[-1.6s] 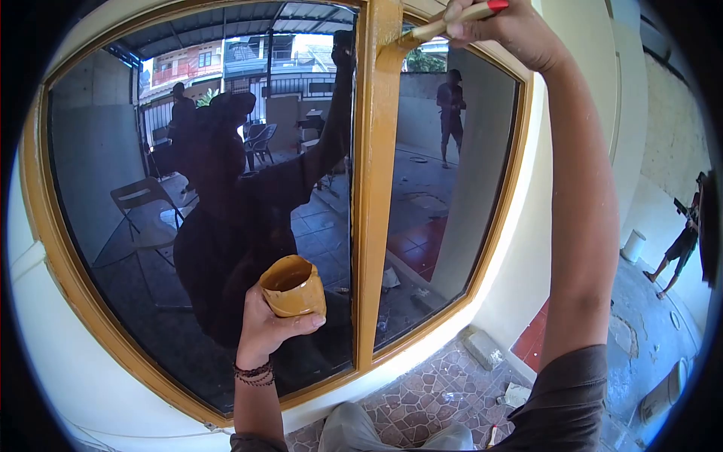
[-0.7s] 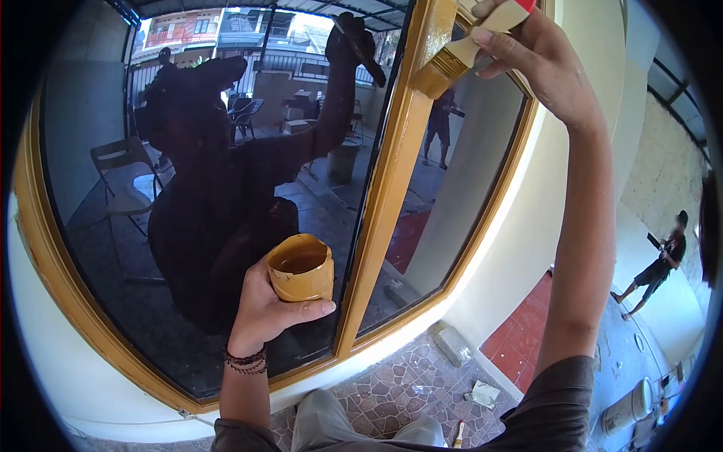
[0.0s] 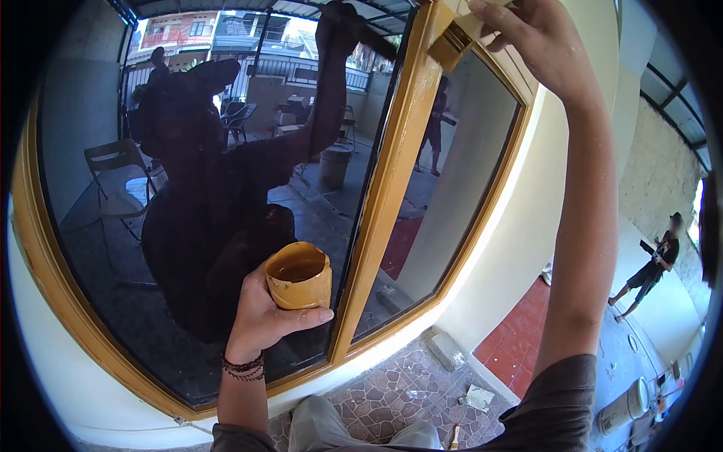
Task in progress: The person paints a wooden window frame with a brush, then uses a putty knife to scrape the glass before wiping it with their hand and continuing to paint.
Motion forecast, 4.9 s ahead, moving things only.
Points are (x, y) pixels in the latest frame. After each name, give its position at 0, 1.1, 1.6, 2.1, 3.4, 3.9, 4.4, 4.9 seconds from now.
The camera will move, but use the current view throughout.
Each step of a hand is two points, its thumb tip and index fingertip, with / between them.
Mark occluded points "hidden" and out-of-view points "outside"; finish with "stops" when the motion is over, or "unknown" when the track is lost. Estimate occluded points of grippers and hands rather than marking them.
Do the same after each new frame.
yellow paint cup: hidden (298, 277) hidden hidden (297, 279) (297, 279) (304, 304) (368, 427)
paint-covered brush with red-tipped wooden handle: (469, 27) (451, 30) (442, 21) (444, 9) (465, 39) (485, 37) (504, 250) (484, 406)
right hand: (477, 2)/outside outside outside outside (447, 31)/(475, 30) (471, 23)/(494, 27) (522, 249)/(533, 245) (494, 401)/(488, 397)

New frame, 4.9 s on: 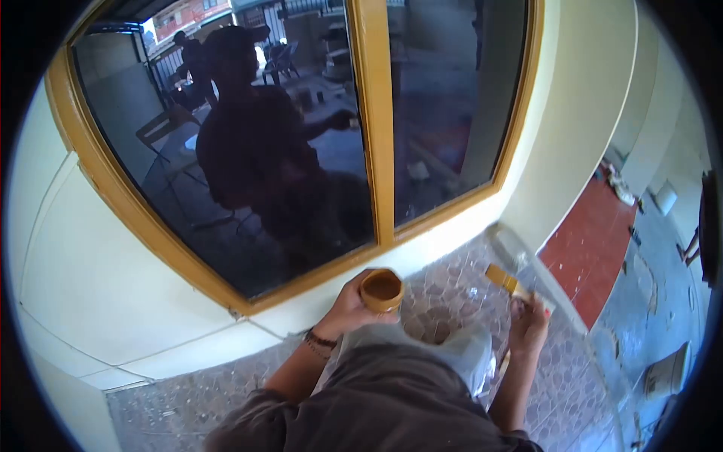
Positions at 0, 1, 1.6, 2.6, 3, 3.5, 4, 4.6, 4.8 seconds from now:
yellow paint cup: (382, 290) (434, 297) (446, 288) (459, 283) (460, 284) (460, 284) (460, 284) hidden hidden
paint-covered brush with red-tipped wooden handle: (517, 289) (479, 314) (482, 286) (461, 284) (459, 284) (458, 287) (458, 287) hidden hidden
putty knife with cream handle: hidden hidden hidden hidden (501, 363) (489, 395) (470, 375) (338, 232) (327, 242)
left hand: (397, 316)/(392, 270) (438, 321)/(438, 287) (451, 308)/(445, 280) (455, 294)/(455, 275) (435, 294)/(432, 279) (426, 291)/(416, 299) (435, 301)/(422, 302) (340, 279)/(335, 251) (318, 283)/(316, 258)
right hand: (535, 293)/(530, 287) (502, 326)/(494, 319) (493, 306)/(491, 300) (458, 295)/(458, 294) (455, 293)/(456, 295) (487, 402)/(495, 397) (503, 387)/(501, 393) (412, 194)/(404, 185) (397, 213)/(391, 206)

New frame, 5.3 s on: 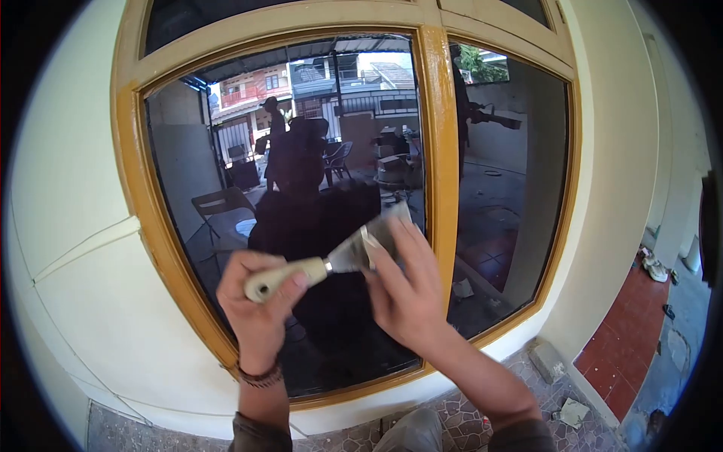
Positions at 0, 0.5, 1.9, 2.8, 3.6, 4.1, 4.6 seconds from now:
putty knife with cream handle: (333, 263) (324, 80) (330, 55) stops
left hand: (302, 273)/(279, 268) (288, 74)/(280, 75) (302, 53)/(297, 45) stops
right hand: (382, 269)/(375, 237) (349, 91)/(350, 56) (369, 83)/(384, 52) (373, 74)/(383, 52) (371, 84)/(386, 53) stops

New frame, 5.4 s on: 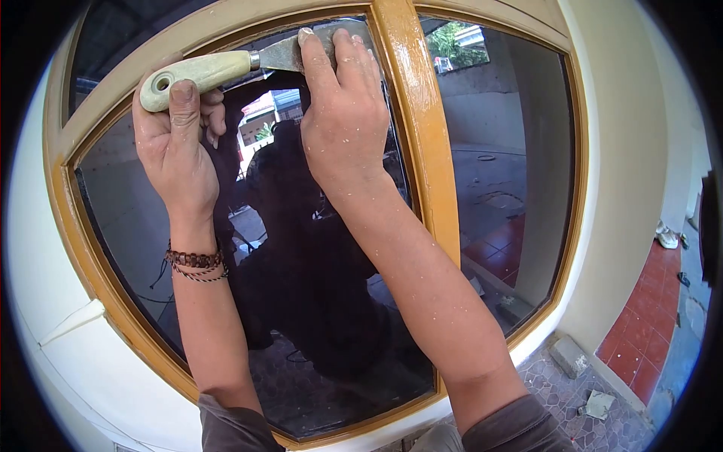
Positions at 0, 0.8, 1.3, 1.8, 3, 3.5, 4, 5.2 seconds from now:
putty knife with cream handle: (256, 60) (254, 51) (206, 259) (465, 424) outside outside outside outside
left hand: (183, 78)/(187, 62) (179, 65)/(189, 43) (143, 353)/(106, 291) (431, 449)/(418, 440) outside outside outside outside/(490, 442)
right hand: (314, 86)/(316, 38) (317, 80)/(314, 31) (308, 249)/(271, 202) (512, 413)/(503, 404) outside outside outside outside

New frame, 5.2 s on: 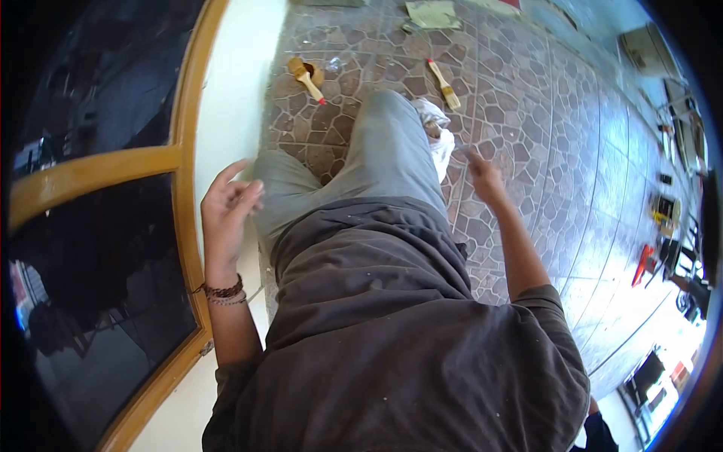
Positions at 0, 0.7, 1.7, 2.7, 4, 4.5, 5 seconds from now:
putty knife with cream handle: (476, 165) (465, 175) (443, 105) (87, 353) hidden hidden hidden
left hand: (258, 186)/(248, 162) (331, 141)/(326, 120) (341, 105)/(325, 82) unknown
right hand: (469, 165)/(465, 146) (462, 181)/(446, 160) (440, 114)/(421, 101) (79, 322)/(62, 340) unknown

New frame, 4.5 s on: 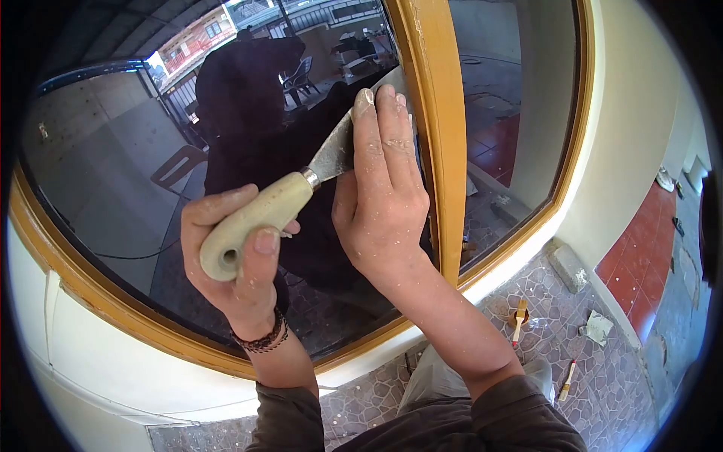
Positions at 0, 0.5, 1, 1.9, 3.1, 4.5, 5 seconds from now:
putty knife with cream handle: (312, 175) (307, 172) (294, 177) (296, 137) (273, 98) (294, 139) (305, 159)
left hand: (263, 234)/(236, 195) (257, 226)/(232, 188) (241, 236)/(216, 192) (223, 176)/(215, 143) (190, 125)/(190, 104) (228, 183)/(215, 151) (249, 209)/(231, 173)
right hand: (369, 158)/(368, 96) (364, 155)/(367, 94) (359, 159)/(356, 89) (360, 132)/(362, 61) (339, 98)/(348, 24) (356, 131)/(359, 61) (363, 148)/(366, 80)

